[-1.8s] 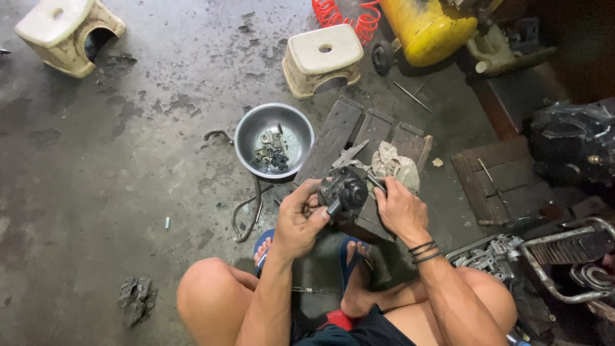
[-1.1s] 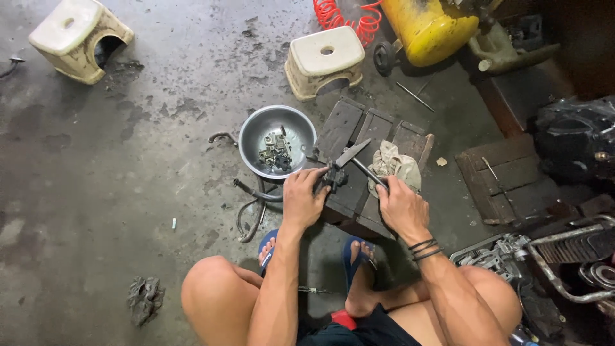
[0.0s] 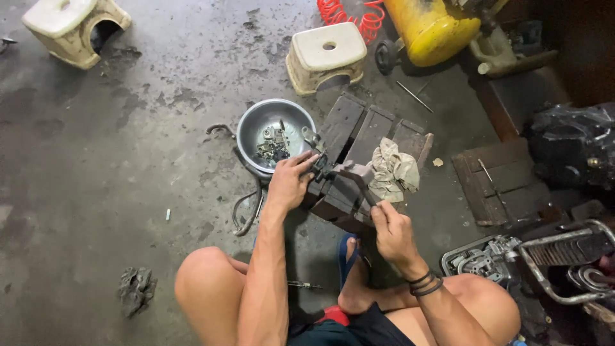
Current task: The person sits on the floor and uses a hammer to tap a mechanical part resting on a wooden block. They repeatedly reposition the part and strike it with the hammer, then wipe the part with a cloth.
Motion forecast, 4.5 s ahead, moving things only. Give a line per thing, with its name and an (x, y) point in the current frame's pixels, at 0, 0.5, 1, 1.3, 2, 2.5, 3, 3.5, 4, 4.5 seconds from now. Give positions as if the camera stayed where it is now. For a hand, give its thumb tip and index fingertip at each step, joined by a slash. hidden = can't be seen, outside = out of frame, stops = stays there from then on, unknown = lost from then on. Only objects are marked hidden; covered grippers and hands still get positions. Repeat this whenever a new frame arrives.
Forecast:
steel hammer: (366, 191) (347, 182) (360, 176) (347, 180) (353, 174) (386, 194) (355, 172) (357, 173) (350, 174) (356, 163)
left hand: (313, 177)/(319, 157) (309, 174)/(307, 154) (315, 174)/(315, 155) (315, 174)/(316, 154) (315, 173)/(316, 153) (314, 174)/(315, 151) (312, 175)/(316, 151) (310, 175)/(315, 149) (313, 172)/(315, 148) (306, 169)/(310, 147)
right hand: (376, 210)/(372, 218) (360, 193)/(361, 200) (374, 190)/(372, 201) (363, 189)/(370, 203) (367, 187)/(378, 202) (373, 199)/(380, 206) (370, 184)/(374, 199) (369, 180)/(376, 191) (363, 182)/(373, 193) (369, 174)/(373, 185)

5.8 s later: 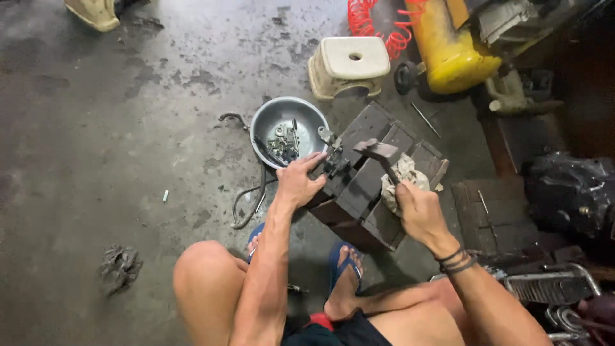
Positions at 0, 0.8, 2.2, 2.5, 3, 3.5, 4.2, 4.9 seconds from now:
dark metal valve assembly with bracket and hose: (334, 161) (335, 165) (370, 163) (422, 201) (442, 205) (431, 197) (425, 168) (419, 169)
steel hammer: (389, 170) (372, 186) (405, 166) (414, 175) stops
left hand: (325, 180)/(328, 154) (326, 180)/(334, 159) (363, 183)/(359, 158) (407, 216)/(411, 184) (425, 221)/(425, 190) (418, 212)/(418, 184) (416, 194)/(407, 161) (423, 201)/(403, 176)
right hand: (401, 187)/(403, 204) (385, 197)/(386, 211) (410, 170)/(417, 152) (457, 236)/(423, 161) (480, 233)/(449, 171) (472, 219)/(439, 160) (473, 182)/(427, 142) (442, 167)/(422, 151)

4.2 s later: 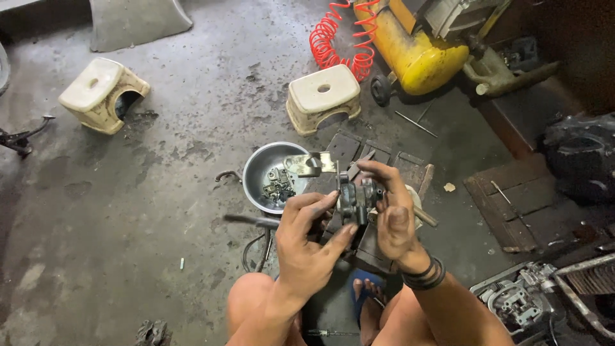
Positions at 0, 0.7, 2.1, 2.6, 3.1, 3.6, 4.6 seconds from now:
dark metal valve assembly with bracket and hose: (354, 197) (353, 197) (225, 184) (235, 193) (319, 209) (354, 199) (347, 211)
dark slatted wooden block: (371, 196) (371, 196) (367, 199) (362, 209) (369, 215) stops
left hand: (352, 224)/(332, 195) (360, 230)/(334, 210) (233, 199)/(209, 200) (238, 209)/(218, 208) (316, 229)/(298, 215) (355, 229)/(339, 208) (327, 182)/(312, 196)
right hand: (394, 203)/(361, 168) (377, 189)/(361, 176) (339, 243)/(339, 220) (357, 263)/(341, 244) (353, 208)/(346, 192) (380, 194)/(368, 176) (337, 205)/(341, 194)

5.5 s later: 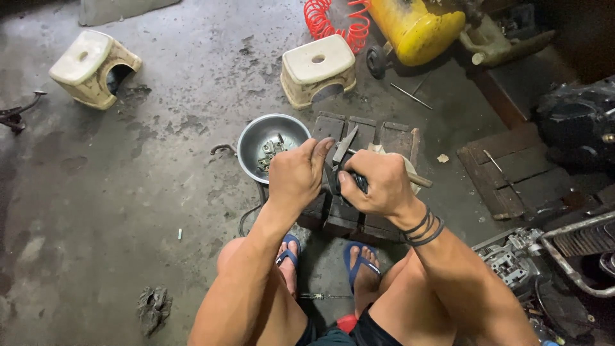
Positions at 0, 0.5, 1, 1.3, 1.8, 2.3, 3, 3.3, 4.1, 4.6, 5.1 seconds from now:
dark metal valve assembly with bracket and hose: (344, 180) (344, 175) (348, 173) (350, 175) (350, 172) (351, 174) (347, 177) (347, 174) (299, 136) (300, 142) (318, 160)
left hand: (332, 143)/(314, 162) (333, 141)/(316, 164) (333, 146)/(316, 170) (337, 150)/(317, 175) (331, 141)/(318, 165) (342, 187)/(327, 163) (348, 200)/(331, 175) (353, 202)/(332, 173) (270, 129)/(276, 144) (270, 130)/(278, 149) (293, 163)/(293, 151)
right hand: (339, 172)/(345, 175) (347, 164)/(352, 167) (353, 158)/(358, 167) (349, 167)/(357, 166) (350, 171)/(354, 162) (350, 168)/(357, 161) (349, 166)/(355, 166) (353, 161)/(359, 164) (383, 167)/(392, 158) (381, 163)/(390, 162) (381, 168)/(372, 164)

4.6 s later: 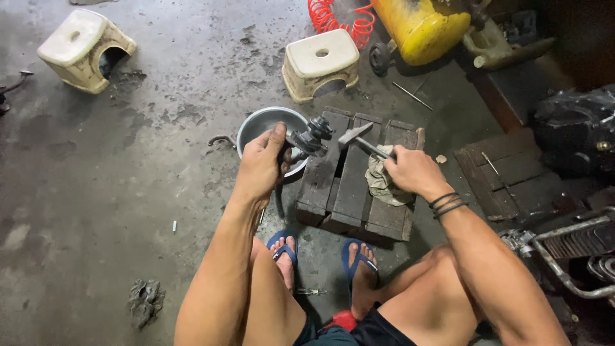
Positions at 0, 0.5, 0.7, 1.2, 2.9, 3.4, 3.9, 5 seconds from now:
dark metal valve assembly with bracket and hose: (310, 137) (328, 156) (327, 155) (336, 171) (318, 172) (312, 178) (307, 163) (333, 186)
steel hammer: (378, 152) (378, 151) (362, 164) (362, 167) (406, 241) (386, 246) (384, 221) (372, 162)
left hand: (280, 124)/(287, 144) (302, 159)/(302, 147) (309, 151)/(308, 148) (320, 159)/(314, 155) (283, 158)/(287, 156) (278, 164)/(281, 158) (278, 166)/(279, 160) (303, 185)/(300, 174)
right hand: (387, 162)/(394, 162) (392, 167)/(382, 163) (379, 178)/(373, 175) (372, 194)/(364, 189) (391, 242)/(375, 206) (389, 256)/(393, 237) (388, 245)/(384, 240) (383, 175)/(391, 161)

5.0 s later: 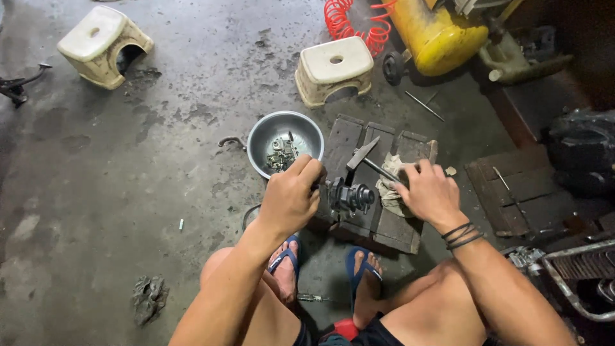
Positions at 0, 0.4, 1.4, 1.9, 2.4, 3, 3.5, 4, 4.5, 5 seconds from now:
dark metal valve assembly with bracket and hose: (346, 196) (358, 194) (365, 196) (368, 195) (350, 207) (339, 163) (315, 137) (297, 121) (327, 141) (312, 195)
steel hammer: (384, 173) (388, 171) (388, 171) (388, 171) (388, 171) (389, 177) (390, 168) (476, 127) (367, 205) (361, 231)
left hand: (316, 193)/(314, 182) (331, 193)/(332, 180) (360, 228)/(343, 189) (365, 225)/(347, 191) (344, 228)/(315, 212) (309, 159)/(310, 167) (278, 132)/(289, 145) (262, 128)/(275, 142) (286, 139)/(299, 162) (282, 199)/(298, 206)
right hand: (395, 187)/(403, 172) (356, 201)/(357, 172) (366, 203)/(371, 188) (368, 211)/(371, 180) (400, 176)/(394, 158) (401, 188)/(408, 179) (400, 182)/(415, 181) (429, 189)/(419, 183) (366, 237)/(350, 236) (364, 255)/(354, 261)

